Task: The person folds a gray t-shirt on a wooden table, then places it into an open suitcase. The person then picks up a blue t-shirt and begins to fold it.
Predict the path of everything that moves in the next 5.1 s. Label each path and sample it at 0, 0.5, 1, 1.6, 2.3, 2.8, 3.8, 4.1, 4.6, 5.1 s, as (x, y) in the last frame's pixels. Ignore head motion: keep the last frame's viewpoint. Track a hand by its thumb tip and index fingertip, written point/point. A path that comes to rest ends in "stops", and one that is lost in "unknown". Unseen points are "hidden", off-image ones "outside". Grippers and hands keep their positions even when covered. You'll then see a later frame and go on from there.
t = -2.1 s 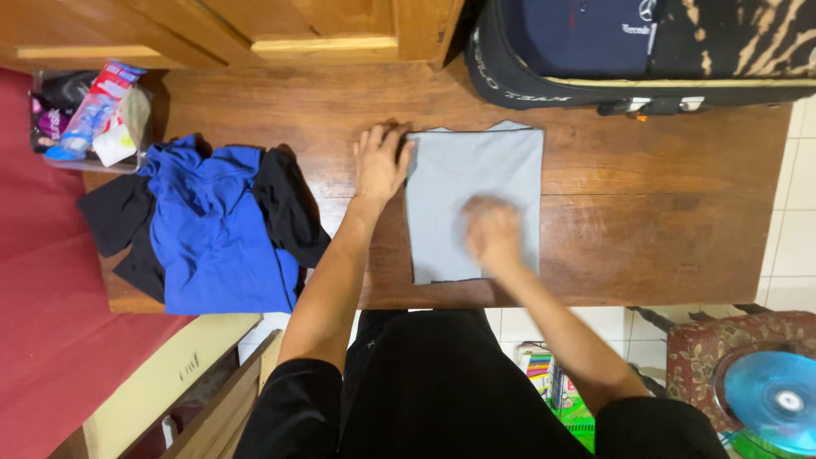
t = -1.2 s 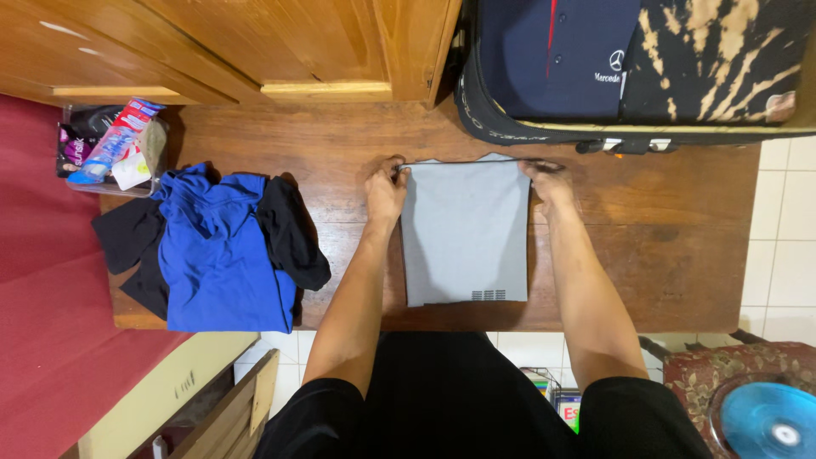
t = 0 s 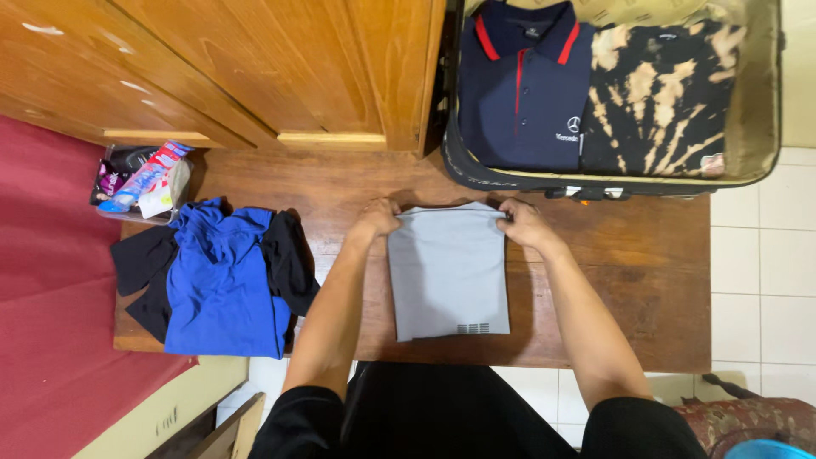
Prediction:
gray Armani t-shirt: (449, 272) (459, 270) (433, 276) (459, 298) (464, 289) (455, 292) (442, 289) (459, 286) (459, 293) (445, 297)
left hand: (399, 222)/(399, 213) (366, 287)/(370, 285) (436, 336)/(432, 318) (434, 289)/(432, 268) (460, 324)/(469, 301) (508, 356)/(520, 328) (478, 337)/(476, 306) (421, 312)/(392, 292) (418, 320)/(389, 298) (385, 348)/(356, 327)
right hand: (498, 222)/(502, 211) (514, 344)/(513, 329) (499, 270)/(479, 249) (495, 343)/(484, 325) (509, 349)/(507, 319) (500, 257)/(503, 224) (503, 238)/(510, 233) (427, 270)/(413, 242) (412, 246)/(409, 212) (413, 284)/(413, 248)

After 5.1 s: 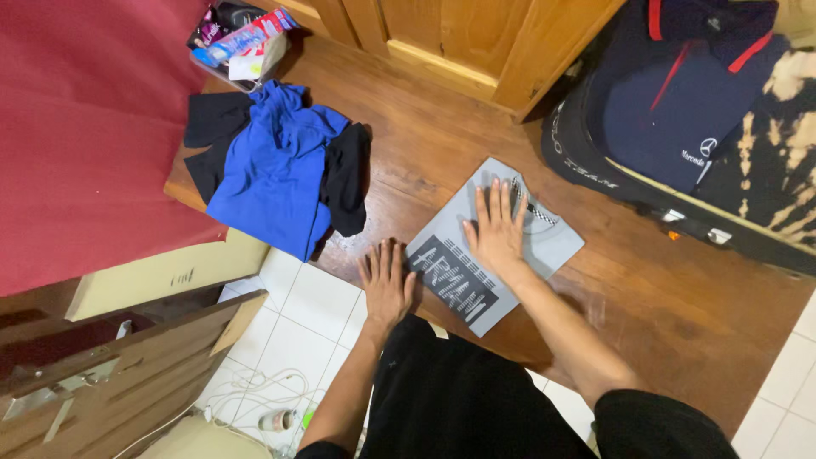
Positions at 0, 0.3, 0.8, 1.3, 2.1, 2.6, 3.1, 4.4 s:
gray Armani t-shirt: (491, 247) (490, 233) (503, 255) (503, 255) (504, 256) (498, 263) (525, 267) (770, 215)
left hand: (414, 272)/(395, 242) (464, 280)/(476, 252) (469, 281)/(466, 242) (454, 231)/(450, 201) (458, 226)/(450, 214) (468, 226)/(462, 223) (478, 219)/(495, 202) (644, 180)/(650, 163)
right hand: (464, 223)/(479, 188) (454, 285)/(476, 256) (506, 285)/(538, 265) (531, 281)/(568, 274) (559, 274)/(581, 272) (546, 283)/(546, 278) (574, 286)/(585, 268) outside

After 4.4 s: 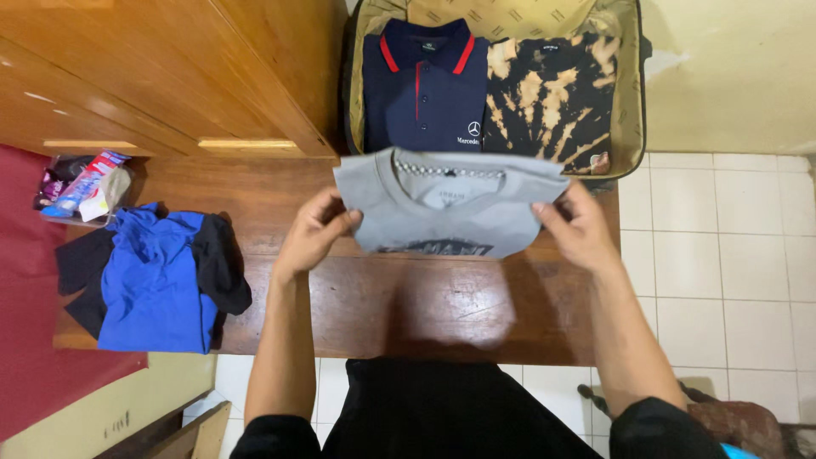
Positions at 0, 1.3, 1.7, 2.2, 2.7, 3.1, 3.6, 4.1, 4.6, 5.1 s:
gray Armani t-shirt: (449, 204) (427, 86) (426, 85) (425, 86) (426, 76) (424, 88) stops
left hand: (358, 214)/(359, 200) (367, 42)/(361, 11) (373, 40)/(371, 21) (367, 142)/(366, 143) (382, 103)/(382, 105) (438, 58)/(436, 24) (416, 25)/outside (421, 30)/outside (376, 155)/(374, 148) (392, 155)/(390, 152)
right hand: (536, 207)/(538, 182) (487, 44)/(490, 41) (484, 38)/(484, 38) (469, 134)/(492, 94) (469, 117)/(482, 79) (401, 156)/(378, 136) (447, 65)/(446, 37) (428, 38)/(446, 8) (471, 152)/(474, 144) (483, 146)/(496, 139)

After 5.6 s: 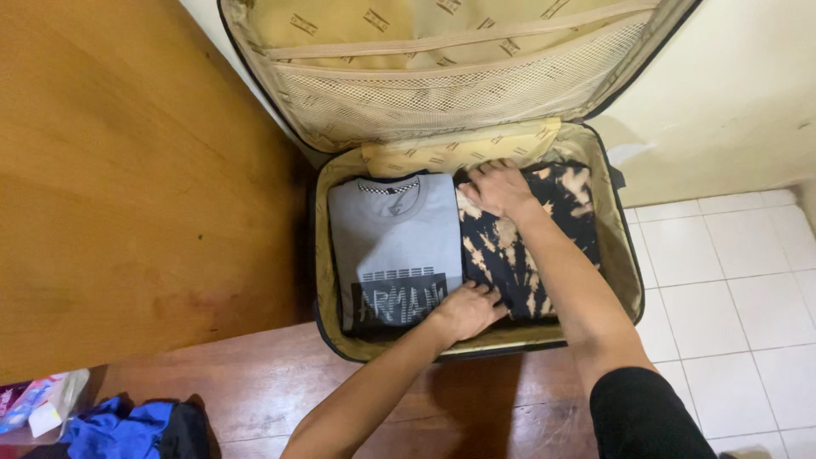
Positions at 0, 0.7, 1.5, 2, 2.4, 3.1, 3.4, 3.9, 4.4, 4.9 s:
blue t-shirt: (117, 431) (117, 431) (117, 431) (117, 431) (117, 431) (117, 431) outside outside outside outside
left hand: (492, 316)/(500, 309) (459, 326)/(459, 274) (430, 319)/(424, 308) (355, 451)/(357, 440) outside outside outside outside outside outside
right hand: (464, 186)/(476, 172) (517, 183)/(537, 150) (498, 294)/(512, 284) (457, 384)/(462, 346) (337, 456)/(329, 426) outside outside outside outside outside

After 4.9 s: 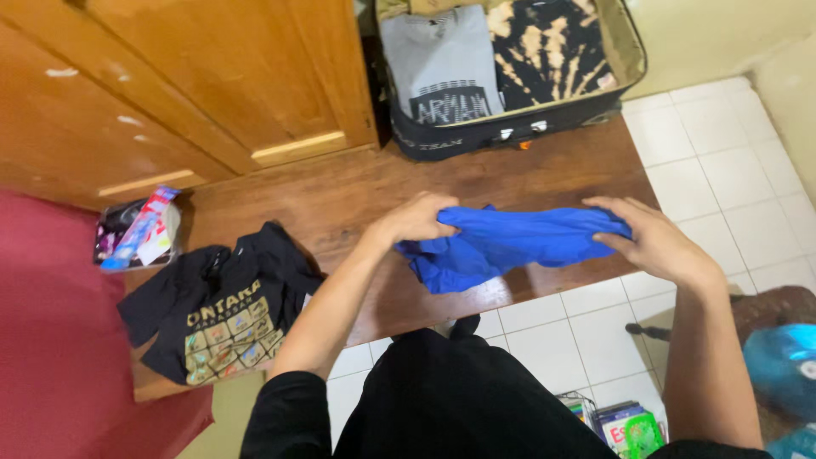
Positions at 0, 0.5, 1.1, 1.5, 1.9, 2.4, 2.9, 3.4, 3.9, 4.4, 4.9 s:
blue t-shirt: (510, 242) (532, 201) (485, 204) (464, 225) (435, 239) (436, 241) (458, 267) (461, 272) (464, 281) (417, 319) (422, 190)
left hand: (456, 234)/(455, 220) (461, 149)/(451, 139) (421, 206)/(409, 216) (402, 271)/(391, 258) (335, 256)/(333, 258) (346, 299)/(349, 301) (373, 354)/(369, 365) (363, 349)/(363, 344) (394, 379)/(393, 372) (273, 350)/(269, 327) (149, 205)/(154, 183)
right hand: (599, 242)/(590, 207) (648, 208)/(653, 195) (437, 285)/(428, 266) (506, 270)/(500, 244) (524, 281)/(532, 263) (559, 232)/(576, 222) (590, 253)/(592, 251) (614, 262)/(615, 257) (600, 286)/(594, 259) (667, 243)/(655, 235) (722, 146)/(712, 139)

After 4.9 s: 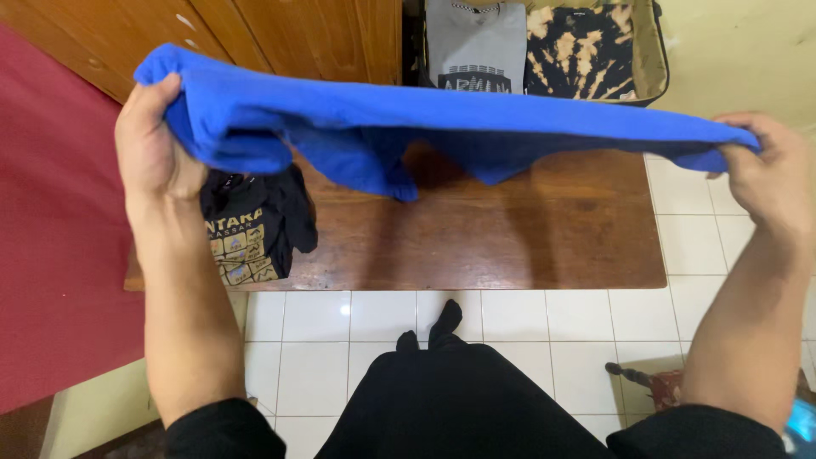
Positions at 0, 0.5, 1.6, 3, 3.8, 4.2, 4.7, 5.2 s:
blue t-shirt: (414, 125) (438, 204) (446, 224) (454, 253) (446, 246) (446, 253) stops
left hand: (170, 82)/(178, 65) (309, 294)/(314, 280) (380, 277)/(366, 255) (351, 189)/(341, 202) (335, 200)/(333, 187) (369, 235)/(350, 219) (371, 237)/(353, 220) (385, 233)/(371, 215)
right hand: (721, 141)/(712, 133) (598, 278)/(582, 259) (552, 270)/(565, 251) (415, 184)/(420, 190) (413, 181)/(415, 167) (379, 197)/(370, 173) (376, 187)/(369, 163) (521, 228)/(530, 207)

